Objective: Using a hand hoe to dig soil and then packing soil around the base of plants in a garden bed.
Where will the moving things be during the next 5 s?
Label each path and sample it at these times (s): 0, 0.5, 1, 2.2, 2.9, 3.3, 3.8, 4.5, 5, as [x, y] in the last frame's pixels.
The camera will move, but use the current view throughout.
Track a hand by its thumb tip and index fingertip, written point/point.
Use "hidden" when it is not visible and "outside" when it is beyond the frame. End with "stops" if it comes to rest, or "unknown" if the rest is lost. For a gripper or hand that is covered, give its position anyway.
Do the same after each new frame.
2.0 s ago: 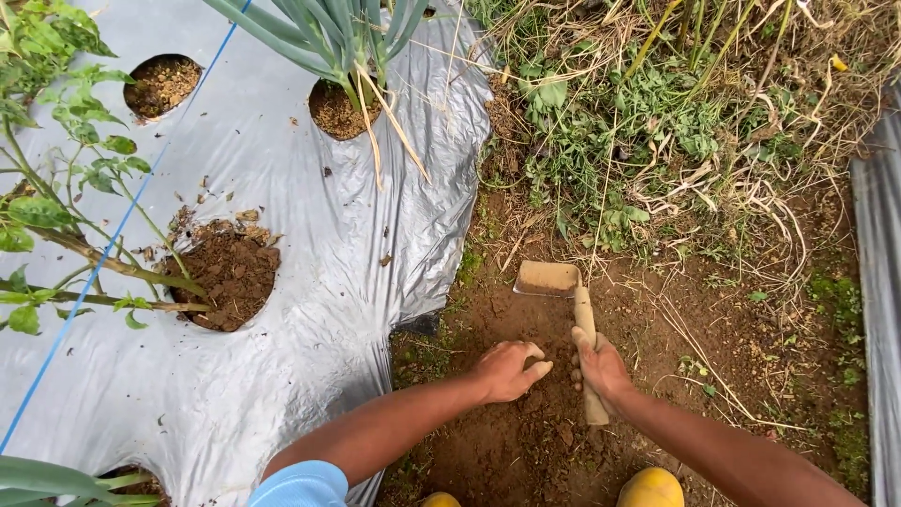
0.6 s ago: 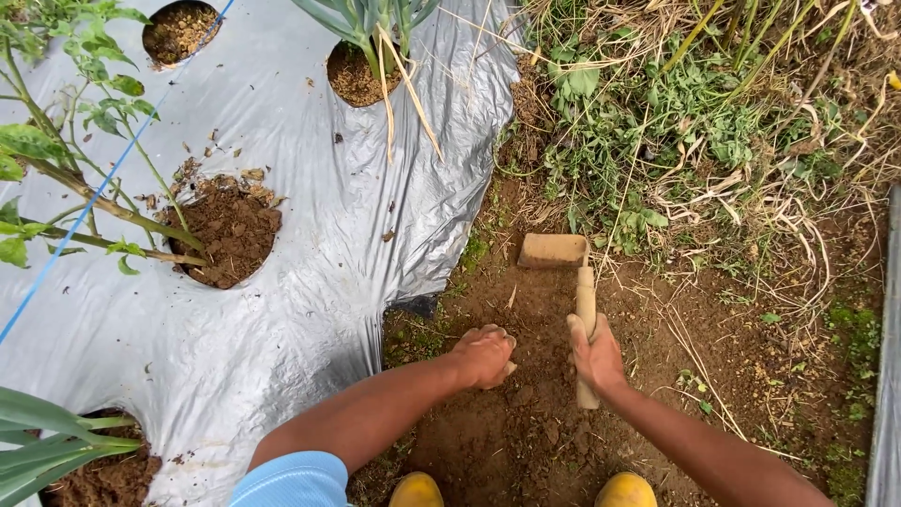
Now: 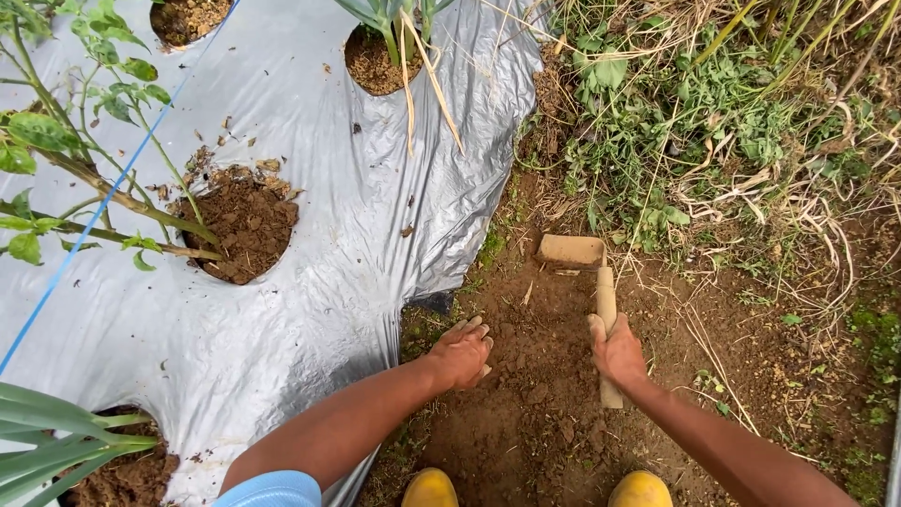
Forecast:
hand hoe with wooden handle: [605, 287] [593, 343] [592, 257] [585, 288] [593, 285] [581, 287] [594, 321] [596, 297] [607, 297]
right hand: [595, 323]/[604, 331] [586, 380]/[598, 376] [577, 284]/[582, 296] [576, 315]/[576, 330] [581, 314]/[579, 328] [572, 314]/[571, 327] [589, 355]/[594, 367] [596, 335]/[600, 341] [602, 328]/[604, 336]

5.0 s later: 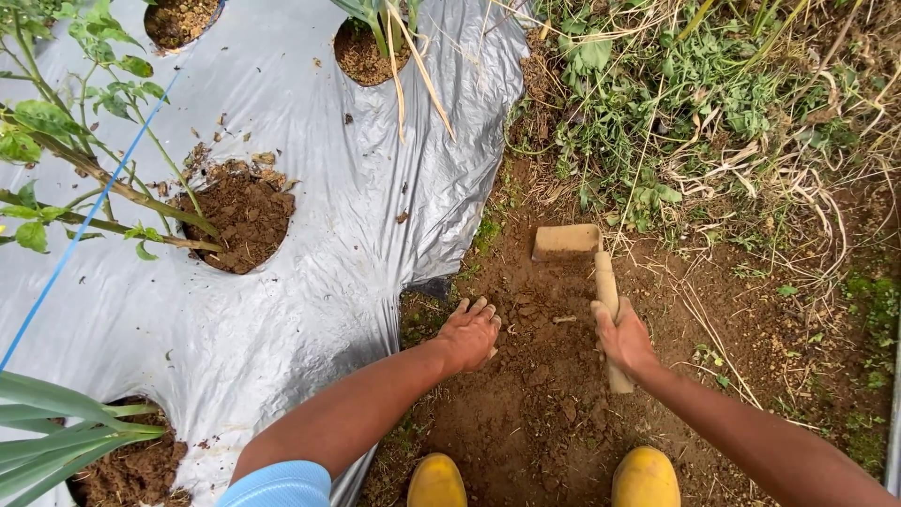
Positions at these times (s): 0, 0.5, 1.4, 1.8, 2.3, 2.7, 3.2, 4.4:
hand hoe with wooden handle: [604, 273] [610, 320] [595, 332] [599, 252] [582, 327] [590, 243] [588, 300] [582, 285]
right hand: [599, 304]/[602, 313] [605, 357]/[611, 363] [593, 370]/[599, 373] [592, 281]/[594, 287] [585, 366]/[593, 367] [580, 269]/[584, 280] [586, 334]/[591, 343] [576, 318]/[579, 327]

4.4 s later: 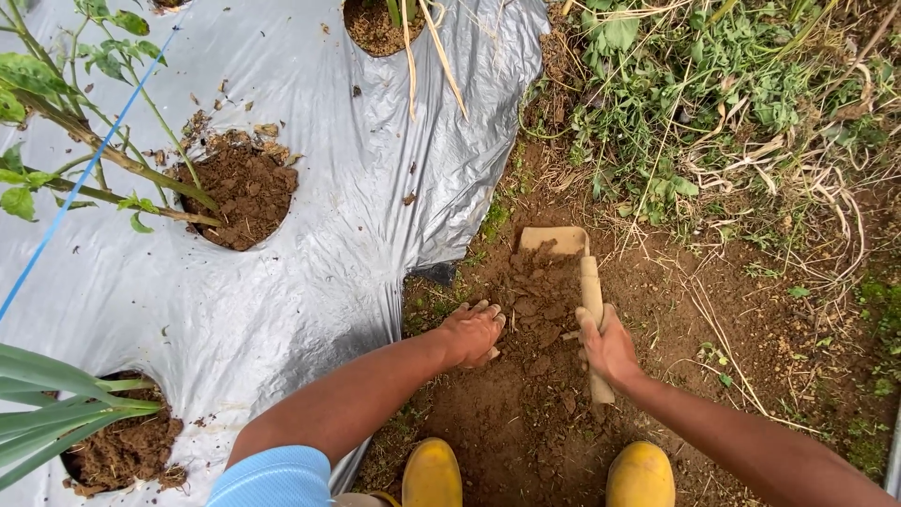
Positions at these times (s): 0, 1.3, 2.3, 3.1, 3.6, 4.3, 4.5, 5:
hand hoe with wooden handle: [590, 277] [609, 266] [626, 273] [621, 365] [596, 281] [604, 283] [599, 276] [610, 356]
left hand: [492, 358]/[499, 321] [492, 354]/[510, 321] [508, 369]/[516, 330] [502, 368]/[509, 328] [497, 364]/[509, 325] [503, 366]/[510, 328] [497, 368]/[505, 330] [495, 365]/[501, 329]
right hand: [582, 311]/[585, 320] [601, 301]/[607, 302] [617, 306]/[625, 315] [619, 404]/[629, 408] [589, 313]/[597, 324] [601, 318]/[607, 327] [594, 309]/[604, 314] [607, 397]/[624, 390]

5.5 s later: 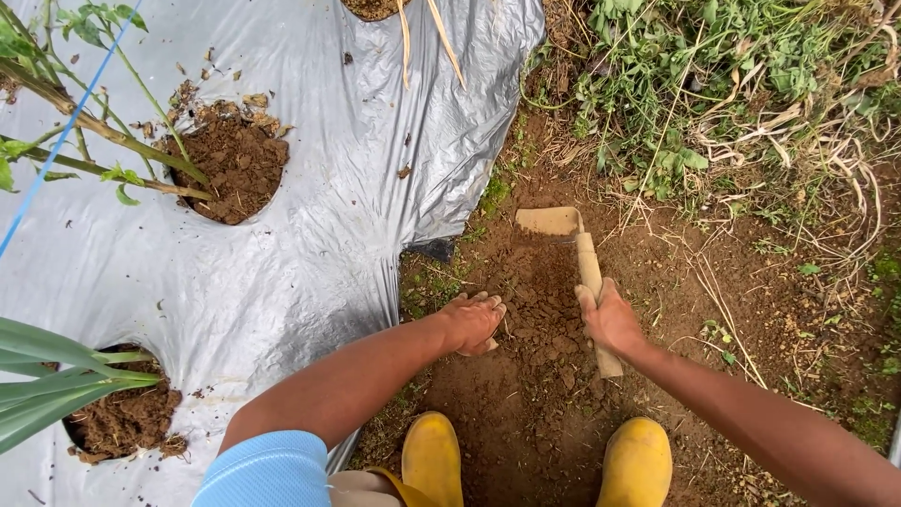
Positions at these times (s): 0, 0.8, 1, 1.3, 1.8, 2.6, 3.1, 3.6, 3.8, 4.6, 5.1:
hand hoe with wooden handle: [587, 256] [598, 244] [584, 262] [586, 318] [593, 248] [598, 238] [566, 310] [587, 222] [581, 250] [593, 248] [581, 332]
right hand: [582, 289]/[590, 299] [590, 274]/[596, 281] [576, 295]/[583, 303] [587, 358]/[597, 357] [584, 279]/[586, 288] [586, 269]/[585, 275] [566, 356]/[574, 355] [574, 247]/[573, 259] [568, 278]/[568, 289] [586, 283]/[594, 293] [589, 378]/[597, 380]

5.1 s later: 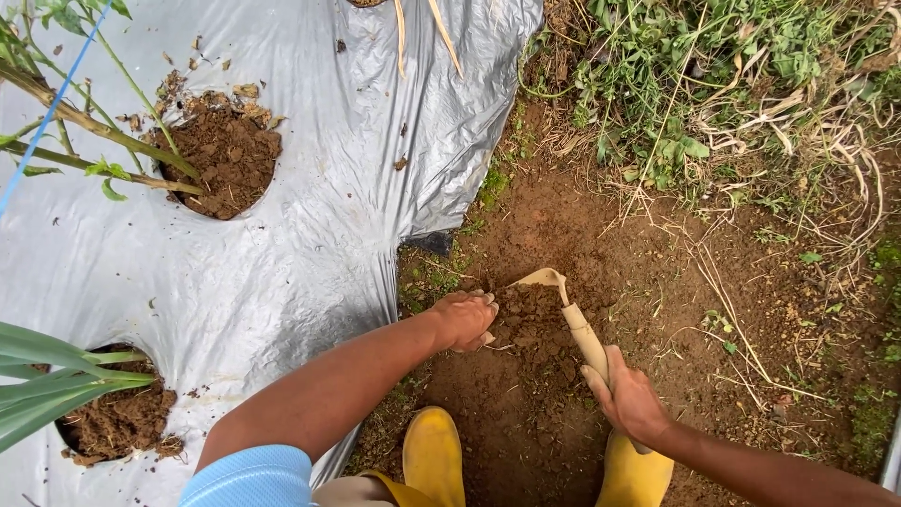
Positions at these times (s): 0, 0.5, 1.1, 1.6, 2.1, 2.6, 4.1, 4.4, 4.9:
hand hoe with wooden handle: [580, 327] [649, 246] stops
handful of brown soil: [535, 313] [535, 313] [535, 313] [535, 313] [543, 287] [539, 280] [566, 297] [529, 311] [440, 172]
left hand: [485, 335]/[490, 309] [498, 346]/[494, 301] [536, 385]/[522, 303] [548, 363]/[531, 288] [537, 321]/[529, 249] [550, 302]/[533, 254] [563, 282]/[551, 253] [451, 167]/[452, 137] [355, 14]/outside
right hand: [589, 373]/[597, 375] [641, 278]/[646, 291] [574, 369]/[568, 305] [559, 353]/[559, 288] [554, 308]/[558, 255] [545, 263]/[539, 243] [569, 265]/[547, 285] [533, 277]/[540, 286] [459, 133]/[436, 141]

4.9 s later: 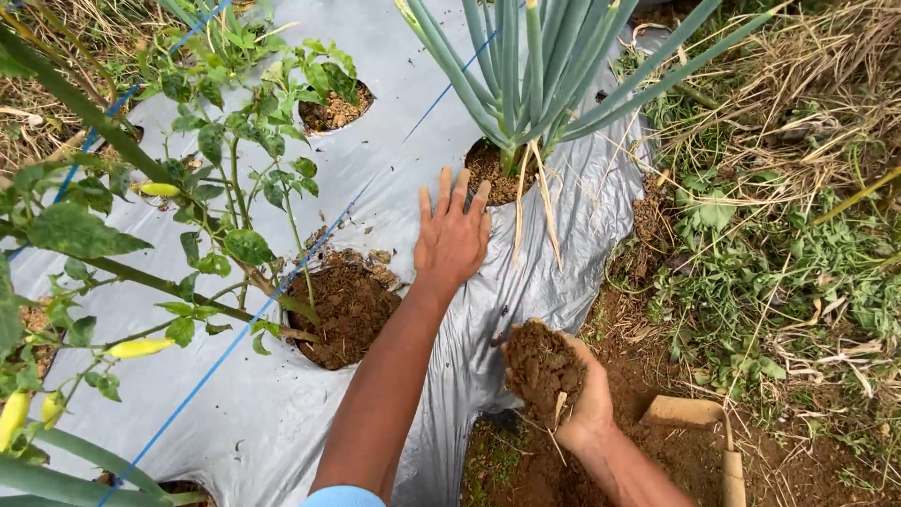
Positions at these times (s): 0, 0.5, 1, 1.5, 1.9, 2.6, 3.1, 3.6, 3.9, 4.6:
handful of brown soil: [542, 366] [521, 181] [491, 175] [472, 167] [484, 160] [493, 174] stops
dry onion leaves: [545, 201] [545, 201] [545, 201] [545, 201] [545, 201] [568, 200] [571, 208] [538, 174] [535, 181] [544, 210]
left hand: [489, 215]/[488, 180] [480, 216]/[478, 201] [474, 209]/[472, 195] [476, 215]/[472, 187] [466, 215]/[457, 188] [476, 209]/[472, 191] stops
right hand: [570, 339]/[543, 336] [550, 161]/[536, 156] [485, 218]/[508, 176] [468, 174]/[477, 159] [464, 197]/[473, 163] [520, 168]/[522, 172] [526, 175]/[534, 165] [535, 177]/[536, 180] [534, 186]/[532, 192] [552, 218]/[544, 230]

